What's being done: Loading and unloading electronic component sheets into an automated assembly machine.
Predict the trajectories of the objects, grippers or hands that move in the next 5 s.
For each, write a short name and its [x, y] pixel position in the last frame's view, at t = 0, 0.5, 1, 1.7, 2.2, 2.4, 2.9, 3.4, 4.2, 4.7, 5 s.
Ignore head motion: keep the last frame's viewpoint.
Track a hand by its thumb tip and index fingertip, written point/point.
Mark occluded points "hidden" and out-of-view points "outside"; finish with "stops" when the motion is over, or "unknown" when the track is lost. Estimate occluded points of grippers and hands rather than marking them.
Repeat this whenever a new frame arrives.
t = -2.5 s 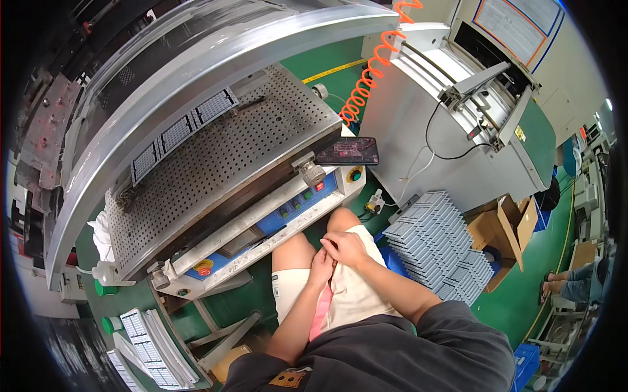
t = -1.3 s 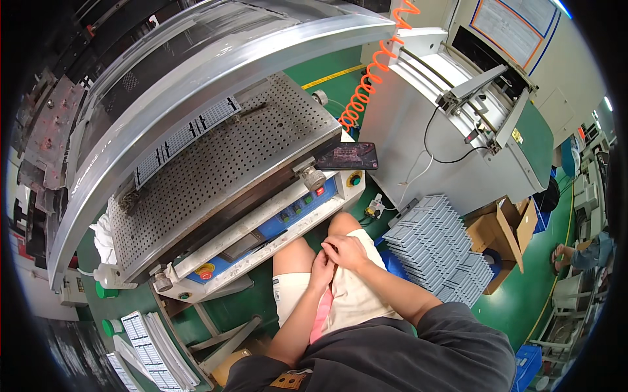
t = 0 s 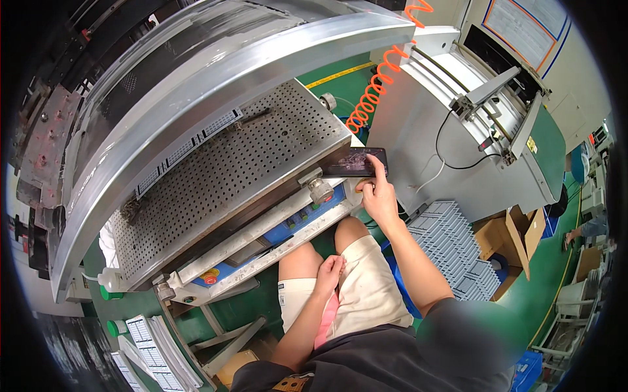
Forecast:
left hand: [340, 257]/[345, 262] [340, 257]/[345, 262] [331, 255]/[339, 256] [331, 290]/[331, 288] [300, 330]/[318, 315] [300, 325]/[321, 308] stops
right hand: [370, 184]/[370, 157] [372, 199]/[374, 179] [337, 255]/[336, 252] [345, 244]/[343, 240] [386, 192]/[390, 171] [387, 193]/[389, 171] [377, 187]/[376, 167] [371, 186]/[367, 163] [358, 192]/[352, 169] [346, 259]/[341, 253] [340, 257]/[341, 256]

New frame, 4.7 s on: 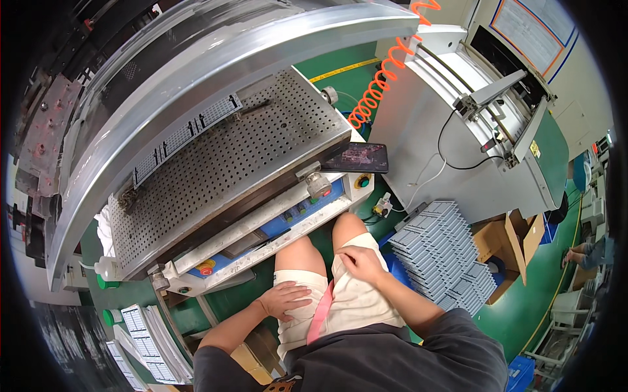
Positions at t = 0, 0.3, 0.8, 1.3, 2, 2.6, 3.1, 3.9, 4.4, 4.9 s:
white printed sheet with black grid lines: [474, 285] [474, 285] [474, 285] [470, 294] [464, 295] [406, 278] [403, 271] [491, 141] [501, 131] [504, 114]
left hand: [293, 318]/[311, 301] [295, 319]/[313, 301] [321, 284]/[326, 272] [340, 279]/[340, 266] [328, 278]/[329, 274] [358, 295]/[377, 282] [361, 287]/[376, 278] [322, 277]/[337, 273] [327, 268]/[339, 265] [326, 268]/[335, 265]
right hand: [343, 255]/[338, 249] [337, 252]/[338, 251] [354, 256]/[351, 252] [470, 280]/[475, 284] [484, 294]/[482, 298] [438, 282]/[423, 282] [430, 307]/[413, 306] [502, 170]/[493, 176] [509, 160]/[499, 164] [473, 181]/[465, 173]

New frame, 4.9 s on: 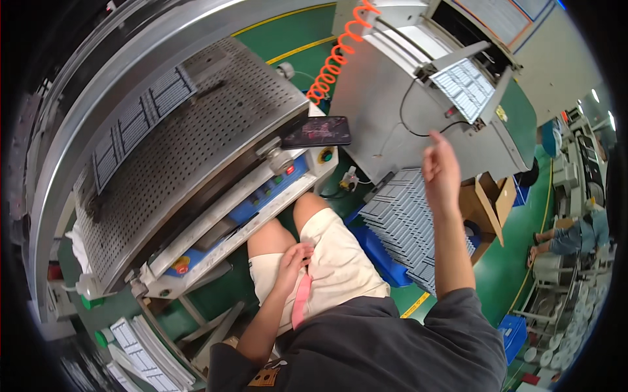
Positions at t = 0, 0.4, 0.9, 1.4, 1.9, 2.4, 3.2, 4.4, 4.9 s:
left hand: [299, 250]/[307, 245] [299, 250]/[301, 243] [299, 261]/[302, 254] [282, 289]/[282, 285] [288, 283]/[287, 281] [304, 262]/[303, 256] unknown
right hand: [436, 146]/[427, 139] [307, 238]/[302, 228] [285, 242]/[287, 240] [266, 243]/[268, 243] [276, 243]/[277, 242] [285, 241]/[285, 240] [290, 238]/[290, 237] [286, 235]/[288, 234] [324, 163]/[320, 137]

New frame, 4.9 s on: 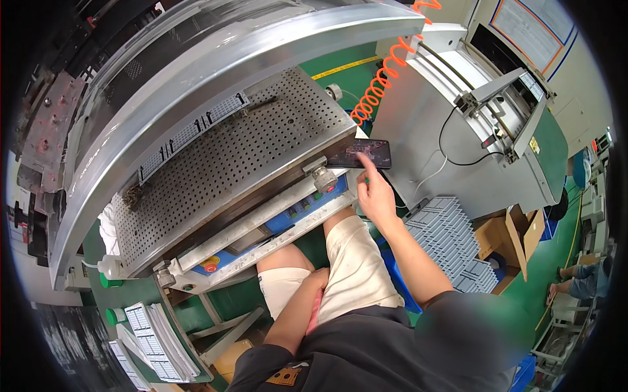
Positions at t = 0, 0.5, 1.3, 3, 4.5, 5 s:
right hand: [367, 183]/[365, 157] [371, 181]/[368, 153] [358, 221]/[354, 201] [322, 250]/[325, 249] stops

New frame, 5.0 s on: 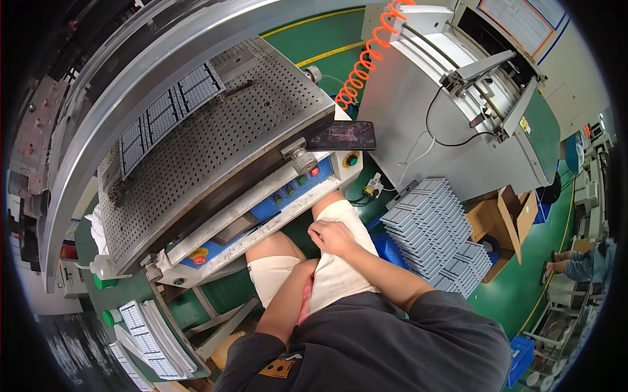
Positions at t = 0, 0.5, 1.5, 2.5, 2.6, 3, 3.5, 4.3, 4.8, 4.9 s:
right hand: [312, 233]/[315, 232] [313, 233]/[316, 232] [359, 159]/[356, 133] [366, 161]/[360, 142] [359, 161]/[354, 140] [353, 160]/[349, 141] [357, 159]/[350, 140] [315, 238]/[312, 234] stops

